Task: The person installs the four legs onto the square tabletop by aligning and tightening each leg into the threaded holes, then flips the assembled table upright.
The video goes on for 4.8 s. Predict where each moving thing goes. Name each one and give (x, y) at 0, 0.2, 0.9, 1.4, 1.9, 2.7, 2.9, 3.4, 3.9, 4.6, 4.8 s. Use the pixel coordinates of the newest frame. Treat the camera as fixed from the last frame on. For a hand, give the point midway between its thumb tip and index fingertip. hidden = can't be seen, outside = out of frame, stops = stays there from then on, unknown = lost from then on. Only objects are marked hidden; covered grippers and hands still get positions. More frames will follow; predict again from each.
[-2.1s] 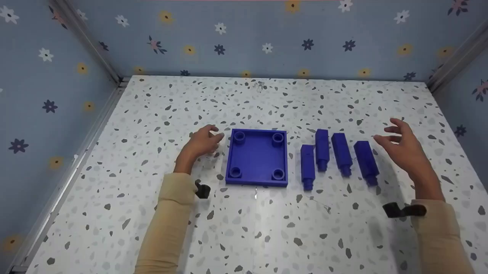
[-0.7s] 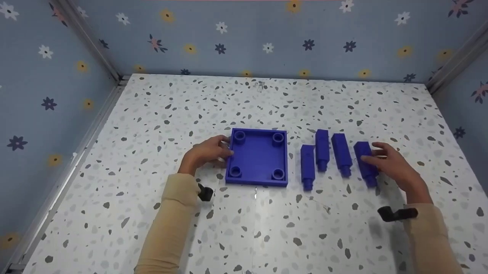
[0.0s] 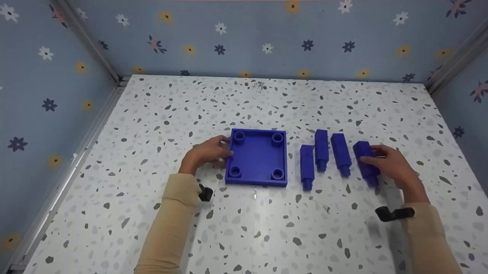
blue square table leg: (366, 163) (367, 163) (372, 159) (365, 152) (356, 145) (337, 137) (330, 135) (311, 131) (291, 129) (273, 131) (269, 131)
right hand: (358, 148) (360, 147) (368, 144) (365, 136) (358, 129) (337, 121) (331, 118) (311, 114) (290, 114) (271, 117) (267, 118)

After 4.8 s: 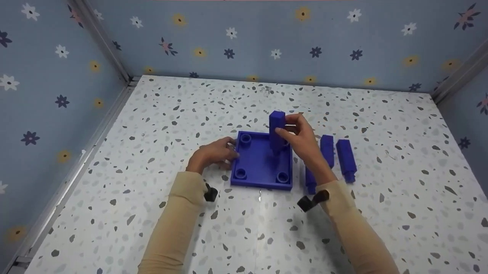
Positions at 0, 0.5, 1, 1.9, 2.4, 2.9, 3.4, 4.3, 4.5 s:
blue square table leg: (277, 134) (267, 132) (258, 127) (247, 126) stops
right hand: (274, 121) (266, 120) (257, 116) (245, 117) (245, 118) (245, 111) (240, 106) (242, 112) (242, 112)

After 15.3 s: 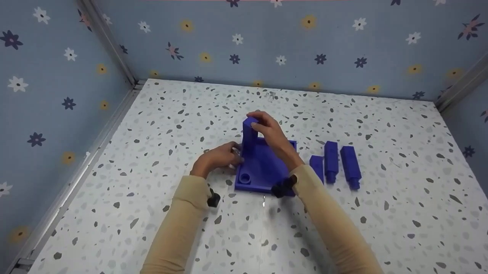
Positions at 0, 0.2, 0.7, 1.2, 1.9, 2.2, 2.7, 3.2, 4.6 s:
right hand: (244, 116) (245, 117) (245, 118) (245, 119) (245, 118) (245, 118) (245, 118) (245, 118) (279, 118)

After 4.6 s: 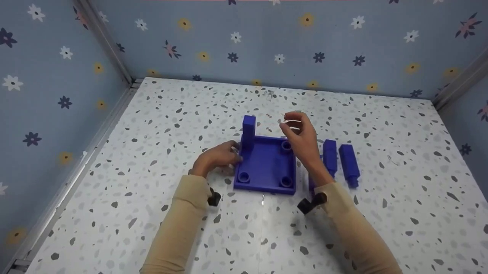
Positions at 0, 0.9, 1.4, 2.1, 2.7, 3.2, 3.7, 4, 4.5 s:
right hand: (278, 117) (305, 126) (317, 129) (337, 134) (348, 140) (348, 145) (345, 148) (343, 151) (348, 149)

